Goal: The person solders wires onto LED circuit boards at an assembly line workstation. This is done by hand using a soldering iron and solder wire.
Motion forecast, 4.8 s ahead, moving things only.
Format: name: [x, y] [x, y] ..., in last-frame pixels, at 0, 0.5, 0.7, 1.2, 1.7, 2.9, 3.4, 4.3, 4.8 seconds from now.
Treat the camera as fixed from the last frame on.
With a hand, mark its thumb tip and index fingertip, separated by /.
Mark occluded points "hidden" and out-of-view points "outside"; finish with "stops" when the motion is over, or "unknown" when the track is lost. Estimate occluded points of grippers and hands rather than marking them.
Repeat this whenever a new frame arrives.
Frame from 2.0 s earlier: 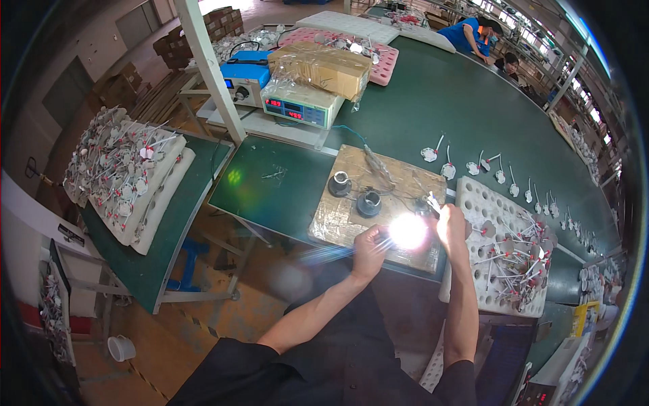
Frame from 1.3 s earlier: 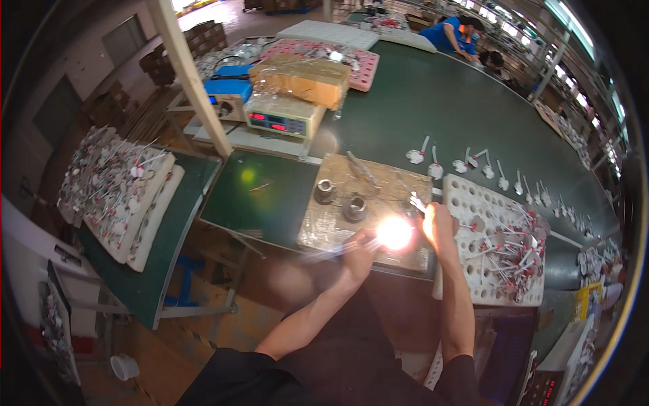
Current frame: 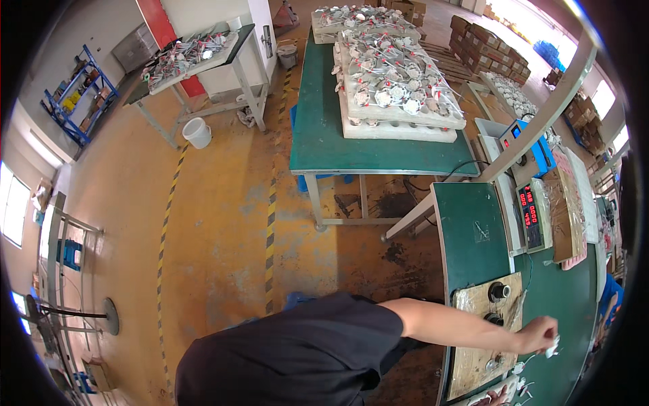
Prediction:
round LED board with white wire: [551, 348] [539, 318] stops
round LED board with white wire: hidden hidden hidden [473, 384] [471, 381] [448, 396] [446, 390] [469, 376] [470, 373]
left hand: [547, 341]/[545, 339] outside/[475, 403] [458, 402]/[474, 389] [462, 395]/[476, 384] [459, 391]/[472, 380] [491, 370]/[491, 369] [483, 371]/[480, 372] [462, 367]/[467, 365] [467, 365]/[470, 364]
right hand: [505, 393]/[494, 389] outside/[503, 401] [495, 402]/[500, 386] [505, 392]/[499, 375] [500, 383]/[497, 375] [480, 377]/[476, 376] [483, 378]/[478, 376] [493, 382]/[494, 382] [490, 372]/[488, 374]

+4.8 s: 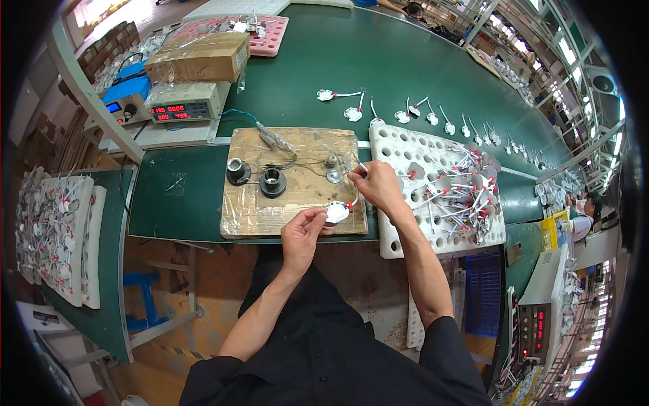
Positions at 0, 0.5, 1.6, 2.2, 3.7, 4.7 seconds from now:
round LED board with white wire: [337, 212] [318, 201] [316, 198] [312, 198] [316, 100] [316, 100]
round LED board with white wire: hidden hidden hidden hidden [366, 192] [334, 215]
left hand: [324, 217]/[326, 211] [309, 210]/[305, 205] [310, 215]/[309, 214] [301, 208]/[302, 199] [325, 130]/[319, 122] [330, 214]/[336, 212]
right hand: [351, 176]/[355, 176] [348, 170]/[351, 167] [349, 177]/[349, 173] [346, 174]/[342, 173] [388, 151]/[363, 151] [368, 172]/[351, 175]

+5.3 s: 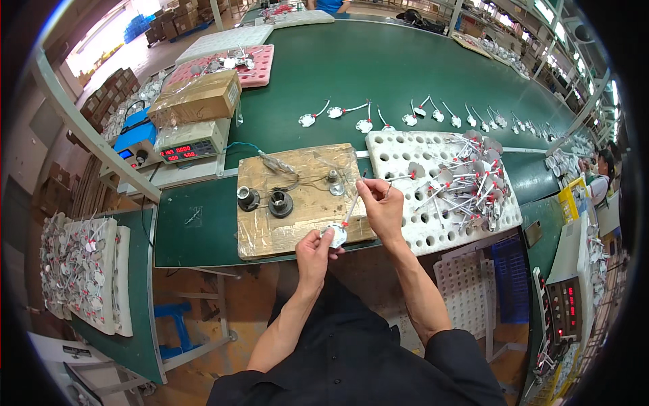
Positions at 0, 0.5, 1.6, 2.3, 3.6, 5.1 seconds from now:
round LED board with white wire: [334, 235] [352, 252] [342, 229] [340, 222] [339, 209] [336, 211]
left hand: [331, 232]/[336, 237] [339, 189]/[338, 185] [339, 239]/[330, 220] [326, 226]/[330, 222] [325, 223]/[323, 219] [324, 220]/[323, 218]
right hand: [360, 185]/[360, 185] [346, 206]/[346, 208] [360, 179]/[359, 183] [350, 186]/[354, 186] [355, 179]/[358, 177] [350, 181]/[355, 180]

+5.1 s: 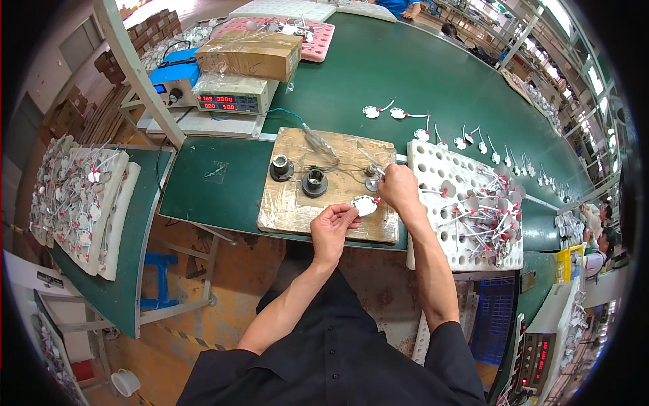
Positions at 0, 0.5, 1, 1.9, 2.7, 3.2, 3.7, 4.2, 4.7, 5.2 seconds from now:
round LED board with white wire: [365, 205] [368, 207] [379, 215] [375, 209] [382, 207] [382, 206] [383, 207] [383, 207] [366, 203] [369, 120]
left hand: [355, 211]/[353, 208] [358, 213]/[356, 210] [364, 220]/[362, 217] [350, 225]/[355, 223] [359, 216]/[362, 209] [359, 215]/[361, 209] [358, 213]/[361, 209] [355, 213]/[357, 209] [354, 203]/[356, 202] [360, 131]/[356, 126]
right hand: [385, 180]/[389, 181] [384, 183]/[390, 183] [389, 184]/[392, 184] [394, 179]/[396, 182] [394, 177]/[395, 178] [391, 179]/[393, 181] [393, 176]/[396, 178] [389, 180]/[392, 182] [379, 177]/[385, 182] [402, 177]/[410, 172]

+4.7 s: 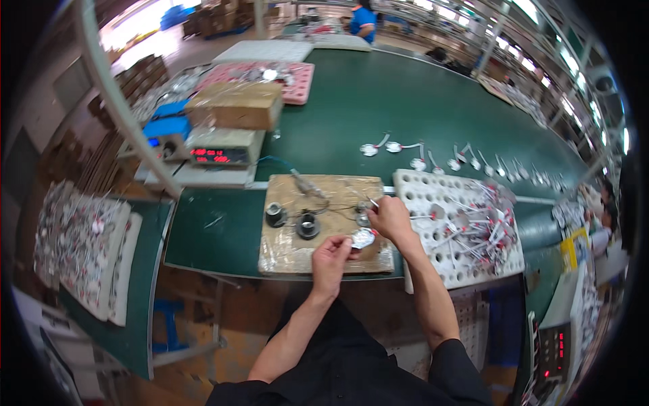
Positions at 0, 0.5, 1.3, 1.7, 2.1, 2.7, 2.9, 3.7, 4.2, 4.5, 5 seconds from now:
round LED board with white wire: [362, 238] [361, 158] stops
round LED board with white wire: hidden [401, 211] [378, 235] [377, 282] [369, 271] [367, 260] [360, 253] [358, 251] [357, 243] [358, 240] [368, 239]
left hand: [349, 240]/[351, 239] [348, 171]/[344, 166] [378, 227]/[381, 223] [372, 251]/[373, 255] [364, 271]/[372, 258] [346, 258]/[349, 252] [341, 247]/[344, 244] [342, 255]/[341, 246] [350, 249]/[347, 242] [343, 250]/[341, 244] [353, 249]/[350, 243]
right hand: [371, 212]/[377, 215] [392, 209]/[400, 203] [384, 243]/[385, 241] [384, 249]/[381, 250] [402, 232]/[394, 236] [390, 237]/[390, 236] [380, 232]/[381, 235] [380, 236]/[381, 236] [375, 220]/[378, 224] [369, 211]/[374, 218] [380, 228]/[380, 229]

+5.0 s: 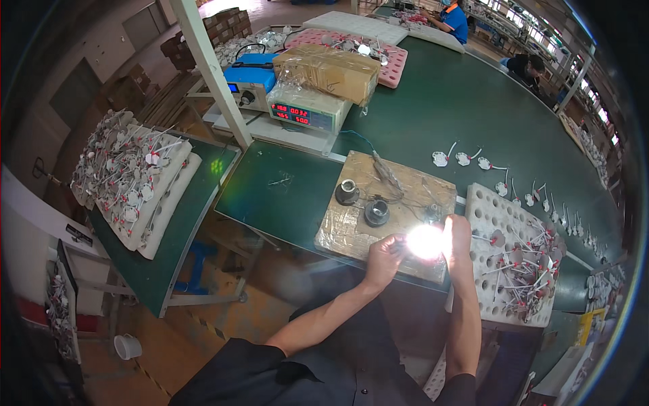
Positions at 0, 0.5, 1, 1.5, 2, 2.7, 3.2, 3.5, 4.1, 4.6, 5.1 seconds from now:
round LED board with white wire: [425, 242] [428, 241] [428, 239] [426, 239] [409, 228] [456, 140] stops
grey-backed LED boards with wires: [497, 239] [497, 239] [497, 239] [497, 239] [497, 239] [497, 239] [512, 251] [510, 257] [501, 248] [501, 258] [491, 291]
left hand: [410, 249]/[409, 241] [413, 247]/[414, 243] [412, 246]/[413, 242] [410, 246]/[412, 242] [398, 233]/[396, 231] [461, 238]/[464, 228] [487, 257]/[482, 252] [489, 257]/[479, 254] [476, 265]/[471, 263] [470, 272]/[470, 261] [531, 231]/[531, 219]
right hand: [441, 235]/[440, 236] [447, 236]/[445, 232] [448, 223]/[445, 221] [440, 225]/[437, 228] [434, 235]/[437, 231] [463, 305]/[468, 298] [486, 286]/[490, 286] [481, 286]/[482, 286] [472, 284]/[483, 271] [478, 267]/[484, 249] [488, 281]/[488, 273]

